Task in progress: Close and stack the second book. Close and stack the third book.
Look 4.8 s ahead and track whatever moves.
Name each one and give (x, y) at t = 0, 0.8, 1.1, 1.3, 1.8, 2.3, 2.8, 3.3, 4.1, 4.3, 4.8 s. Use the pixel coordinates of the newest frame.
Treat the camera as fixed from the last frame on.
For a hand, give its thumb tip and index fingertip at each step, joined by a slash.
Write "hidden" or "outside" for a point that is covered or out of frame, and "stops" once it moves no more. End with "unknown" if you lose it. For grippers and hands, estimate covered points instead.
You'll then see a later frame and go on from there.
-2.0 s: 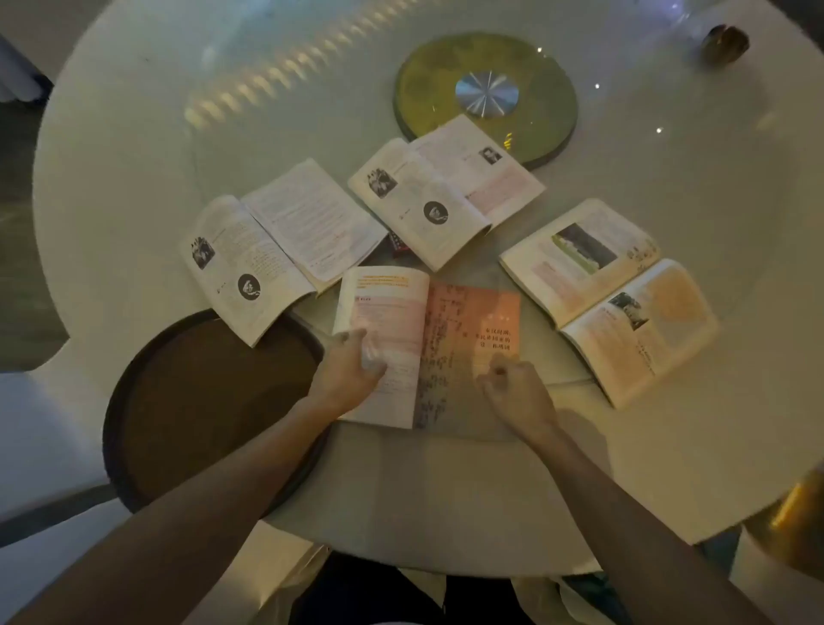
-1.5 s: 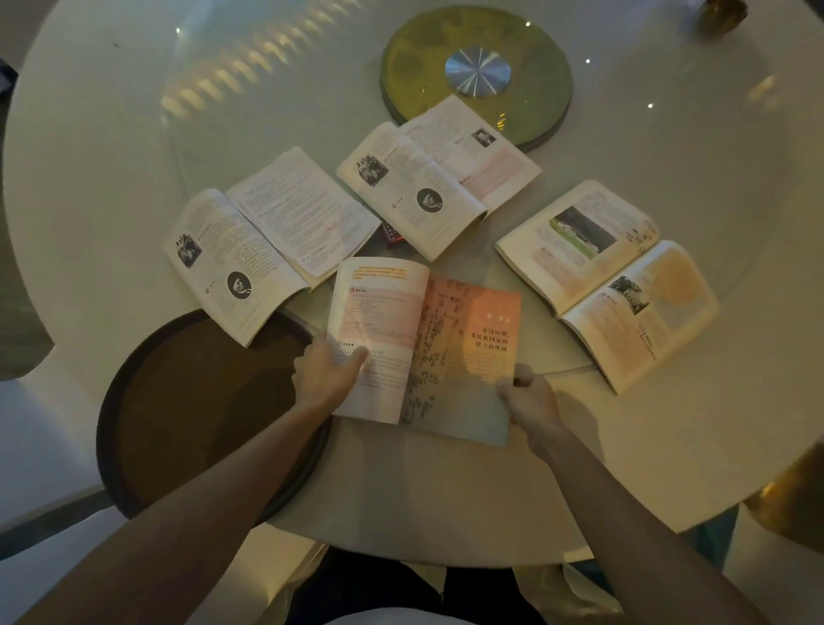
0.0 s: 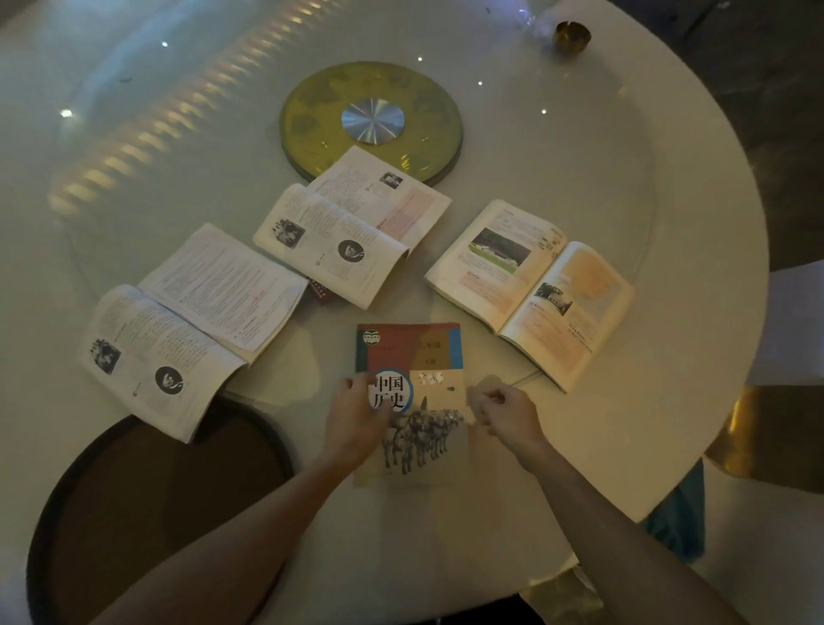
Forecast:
Chinese history textbook with horse chariot cover: (413, 405) (394, 411) (394, 411) (394, 411) (394, 411) (394, 411) (394, 411) hidden hidden hidden hidden
Chinese history textbook with ochre battle cover: (532, 290) (533, 285) (531, 286) (540, 285) (615, 296) (588, 310) (459, 354) (413, 404) stops
left hand: (389, 401)/(377, 382) (473, 281)/(442, 262) (471, 277)/(435, 261) (475, 275)/(459, 268) (595, 300)/(596, 290) (549, 320)/(525, 306) (420, 360)/(415, 354) (361, 431)/(353, 411) (349, 327)/(323, 323) (345, 276)/(319, 282) (334, 267)/(307, 284)
right hand: (481, 400)/(480, 411) (574, 356)/(579, 366) (570, 347)/(568, 361) (587, 342)/(584, 345) (638, 334)/(629, 320) (616, 347)/(614, 331) (508, 381)/(499, 360) (451, 419)/(449, 398) (455, 321)/(460, 317) (435, 258)/(439, 247) (411, 207)/(418, 196)

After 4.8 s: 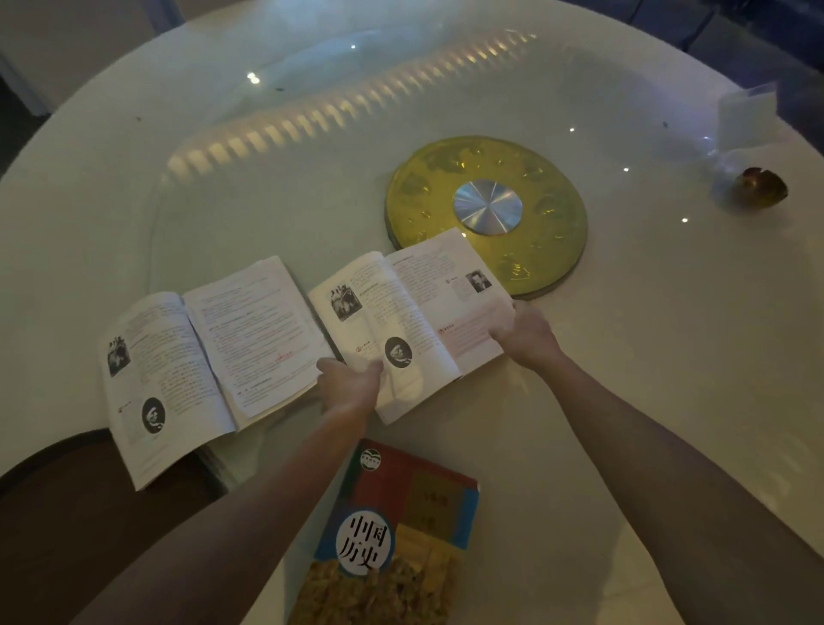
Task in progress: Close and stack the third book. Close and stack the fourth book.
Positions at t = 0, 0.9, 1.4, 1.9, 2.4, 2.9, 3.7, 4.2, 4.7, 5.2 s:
world history book with plain beige cover: (418, 320) (457, 326) (489, 381) (497, 389) (442, 467) (391, 574) (378, 580) (411, 513) (395, 525) (395, 525)
world history textbook with warship cover: (210, 365) (210, 365) (210, 365) (210, 365) (210, 365) (210, 365) (210, 365) (210, 365) (210, 365) (241, 360)
left hand: (376, 363)/(341, 366) (427, 349)/(405, 333) (453, 405)/(422, 375) (455, 386)/(451, 373) (382, 481)/(385, 467) (327, 575)/(331, 567) (319, 579)/(327, 578) (355, 522)/(359, 522) (215, 399)/(209, 382) (109, 384)/(66, 383)
right hand: (491, 331)/(505, 316) (510, 388)/(516, 370) (541, 457)/(527, 433) (541, 442)/(529, 423) (491, 489)/(487, 472) (436, 600)/(461, 560) (436, 610)/(433, 602) (468, 532)/(473, 516) (350, 388)/(373, 360) (277, 346)/(309, 331)

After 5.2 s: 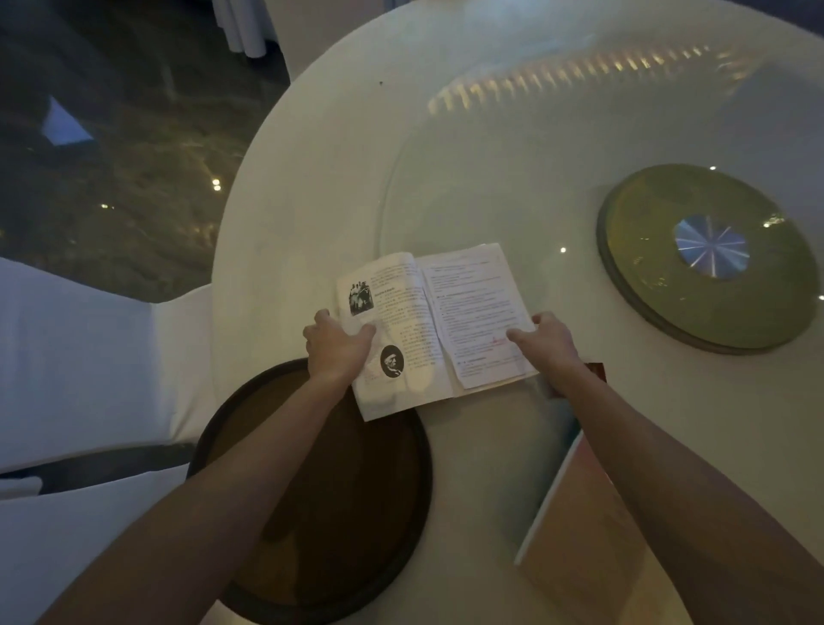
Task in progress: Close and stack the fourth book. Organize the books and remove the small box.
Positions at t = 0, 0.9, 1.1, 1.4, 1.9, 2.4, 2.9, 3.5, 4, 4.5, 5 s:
world history textbook with warship cover: (438, 329) (447, 329) (474, 317) (470, 335) (542, 362) (631, 496) (602, 522) (600, 524) (604, 521) stops
left hand: (373, 324)/(331, 311) (389, 303)/(381, 296) (441, 298)/(448, 302) (461, 364)/(459, 352) (494, 369)/(494, 368) (595, 477)/(593, 470) (560, 518)/(563, 510) (666, 482)/(664, 451) (659, 473)/(645, 442) (667, 470)/(650, 438) (564, 477)/(557, 491)
right hand: (509, 331)/(529, 324) (512, 346)/(507, 325) (513, 326)/(498, 325) (498, 358)/(493, 339) (604, 406)/(597, 382) (693, 566)/(692, 556) (656, 591)/(664, 590) outside (574, 614)/(582, 608) (591, 609)/(588, 590) (685, 555)/(676, 568)

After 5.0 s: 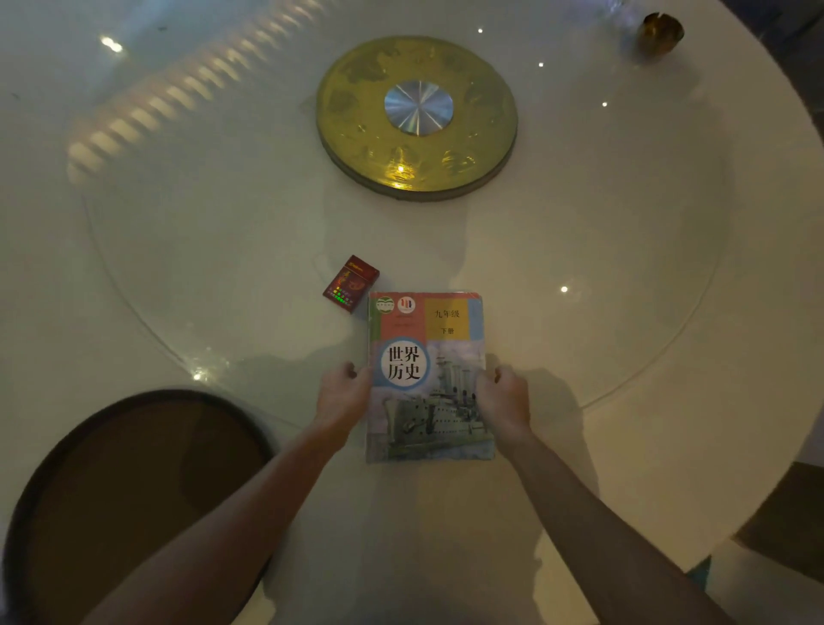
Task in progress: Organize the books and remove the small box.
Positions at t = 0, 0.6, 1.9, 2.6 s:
world history textbook with warship cover: (429, 376) (439, 349) (442, 333) (442, 333)
small red box: (350, 283) (350, 283) (209, 384) (188, 460)
left hand: (369, 370)/(367, 385) (399, 356)/(401, 355) (212, 422)/(180, 398) (199, 490)/(165, 467)
right hand: (478, 367)/(481, 381) (478, 338)/(480, 358) (229, 367)/(224, 370) (191, 442)/(204, 420)

